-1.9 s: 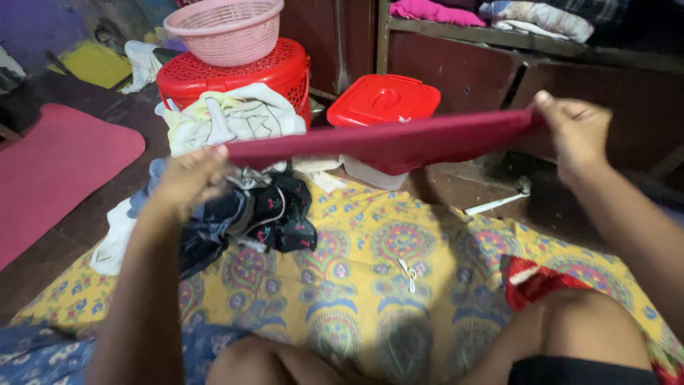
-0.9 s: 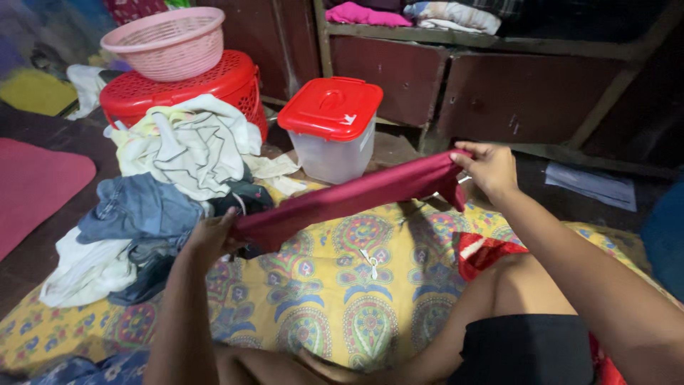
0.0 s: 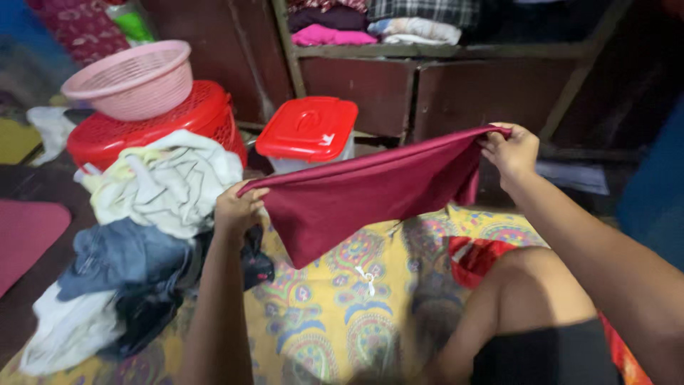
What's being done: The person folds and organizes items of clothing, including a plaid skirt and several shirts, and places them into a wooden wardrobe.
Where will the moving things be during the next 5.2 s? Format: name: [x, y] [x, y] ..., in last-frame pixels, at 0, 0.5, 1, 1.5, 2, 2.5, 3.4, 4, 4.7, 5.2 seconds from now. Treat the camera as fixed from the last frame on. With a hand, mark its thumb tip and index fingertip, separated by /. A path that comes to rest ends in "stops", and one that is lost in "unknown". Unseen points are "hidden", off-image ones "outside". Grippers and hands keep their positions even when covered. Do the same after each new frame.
maroon top: [363, 192] [432, 184] [404, 205] [391, 188] [385, 257] [378, 247] [364, 244] [403, 240] [417, 236] [429, 239]
red floral blanket: [478, 259] [478, 259] [478, 259] [478, 259] [478, 259] [478, 259] [478, 259] [485, 287] [554, 299] [658, 349]
left hand: [258, 190]/[262, 179] [305, 190]/[311, 175] [280, 186]/[278, 178] [265, 185]/[265, 176] [261, 294]/[271, 293] [280, 268]/[280, 272] [367, 222]/[359, 207] [463, 229]/[461, 220] [469, 215]/[465, 204] [432, 208]/[427, 196]
right hand: [493, 132]/[493, 126] [570, 179]/[568, 169] [536, 161]/[532, 157] [526, 159]/[520, 154] [497, 257]/[494, 264] [478, 224]/[481, 222] [370, 208]/[363, 184] [487, 301]/[462, 275] [532, 308]/[527, 299] [608, 322]/[618, 311]

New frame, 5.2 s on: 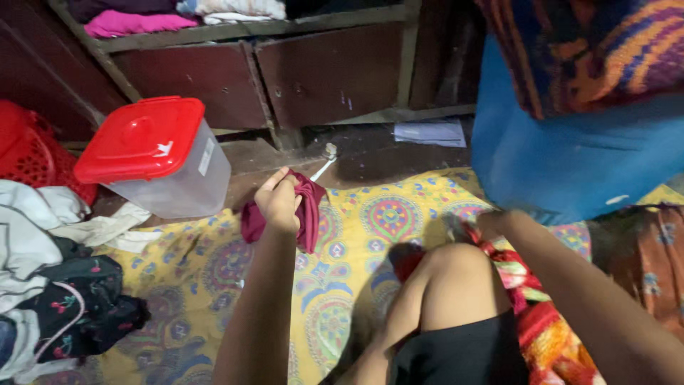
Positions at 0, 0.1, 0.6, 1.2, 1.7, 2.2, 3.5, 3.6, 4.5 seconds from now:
maroon top: [299, 212] [287, 215] [207, 240] [207, 256] [199, 260] [185, 166] [249, 84] [243, 73] [286, 226]
red floral blanket: [497, 262] [454, 262] stops
left hand: [295, 179]/[289, 167] [289, 180]/[283, 167] [240, 174]/[246, 167] [205, 186]/[194, 171] [227, 173]/[198, 147] [235, 158]/[225, 143] [212, 53]/[227, 28] [210, 61]/[223, 37] [255, 223]/[257, 222]
right hand: [470, 243]/[477, 231] [430, 206]/[431, 194] [235, 199]/[241, 178] [265, 182]/[254, 169] [238, 181]/[240, 169] [235, 84]/[236, 79] [376, 55]/[371, 49] [374, 64]/[371, 58] [359, 207]/[362, 208]

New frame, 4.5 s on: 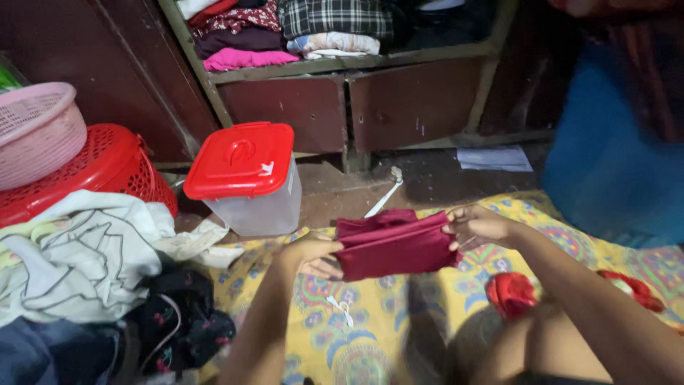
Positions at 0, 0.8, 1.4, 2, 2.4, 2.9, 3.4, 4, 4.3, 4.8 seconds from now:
maroon top: [393, 246] [390, 260] [402, 272] [425, 250] [465, 245] [467, 216] [472, 228] stops
black cherry-print garment: [180, 321] [180, 321] [180, 321] [180, 321] [180, 321] [180, 321] [180, 321] [180, 321] [183, 301] [261, 275]
blue denim garment: [53, 351] [53, 351] [53, 351] [53, 351] [53, 351] [53, 351] outside [52, 373] stops
left hand: [340, 247]/[337, 246] [357, 238]/[343, 237] [361, 258]/[353, 253] [404, 232]/[393, 223] [421, 231]/[410, 219] [281, 248]/[268, 235] [111, 334]/[67, 318] [159, 337]/[139, 316] [202, 306]/[200, 300] [321, 234]/[321, 235]
right hand: [447, 229]/[448, 230] [411, 232]/[423, 233] [425, 239]/[440, 241] [444, 227]/[441, 229] [494, 232]/[515, 214] [419, 212]/[429, 194] [264, 250]/[269, 227] [220, 302]/[220, 284] [241, 295]/[242, 280] [322, 258]/[321, 247]

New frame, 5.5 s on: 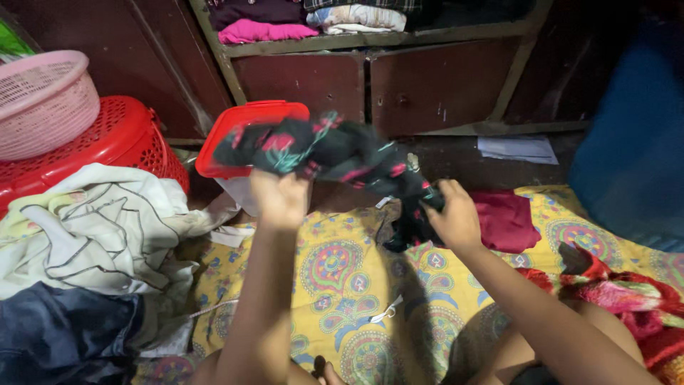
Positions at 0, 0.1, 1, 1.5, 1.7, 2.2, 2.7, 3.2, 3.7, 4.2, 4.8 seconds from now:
black cherry-print garment: [337, 158] [333, 206] [349, 254] [340, 261] [344, 260] [338, 258] [365, 246] [373, 222] [382, 224] [392, 221] [354, 263]
left hand: [277, 142]/[284, 127] [267, 183]/[266, 172] [334, 303]/[340, 287] [310, 269]/[309, 276] [328, 277]/[315, 250] [344, 303]/[340, 302] [322, 276]/[309, 233] [394, 270]/[380, 216] [352, 207]/[354, 187] [320, 252]/[314, 227] [270, 279]/[285, 277]
right hand: [419, 213]/[427, 194] [413, 246]/[413, 226] [409, 276]/[422, 265] [409, 303]/[421, 286] [406, 308]/[414, 288] [431, 282]/[423, 276] [470, 225]/[468, 193] [425, 249]/[412, 229] [440, 210]/[435, 200] [468, 186]/[461, 172] [388, 328]/[364, 305]

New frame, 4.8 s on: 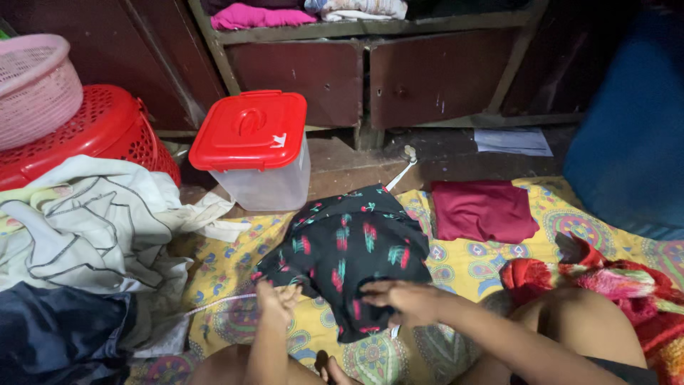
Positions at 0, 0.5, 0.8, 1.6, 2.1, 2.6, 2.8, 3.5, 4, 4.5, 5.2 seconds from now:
black cherry-print garment: [351, 255] [349, 263] [340, 257] [381, 239] [370, 247] [360, 234] [363, 236] [360, 237] [335, 208] [358, 200] [379, 226]
left hand: [265, 273]/[281, 270] [272, 274]/[241, 271] [418, 304]/[391, 278] [391, 247]/[394, 236] [341, 228]/[344, 230] [360, 221]/[353, 212] [357, 222]/[355, 214] [331, 187]/[321, 199] [276, 174]/[260, 170] [418, 245]/[379, 212] [399, 225]/[391, 194]
right hand: [391, 320]/[366, 298] [409, 285]/[417, 289] [395, 229]/[391, 237] [408, 221]/[403, 194] [383, 235]/[389, 242] [371, 238]/[369, 234] [372, 233]/[369, 230] [372, 222]/[381, 234] [418, 204]/[424, 212] [400, 145]/[401, 160] [399, 224]/[390, 189]

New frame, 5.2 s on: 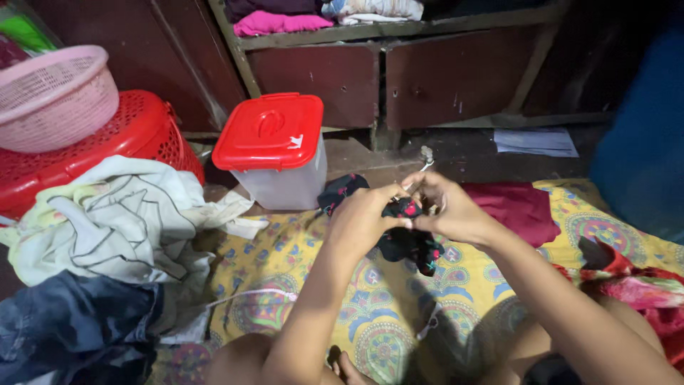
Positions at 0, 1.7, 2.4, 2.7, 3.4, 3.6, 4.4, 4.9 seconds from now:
black cherry-print garment: [390, 222] [376, 177] [400, 203] [407, 200] [403, 206] [408, 196] [398, 206] [401, 194]
left hand: [409, 221]/[402, 191] [307, 170]/[299, 149] [305, 267]/[309, 248] [325, 238]/[325, 238] [344, 249]/[334, 227] [365, 223]/[361, 201] [397, 225]/[367, 210] [437, 214]/[422, 196]
right hand: [410, 221]/[403, 187] [485, 151]/[494, 124] [482, 240]/[472, 231] [485, 215]/[486, 204] [502, 238]/[503, 227] [472, 190]/[465, 169] [416, 291]/[389, 291] [437, 277]/[420, 269]

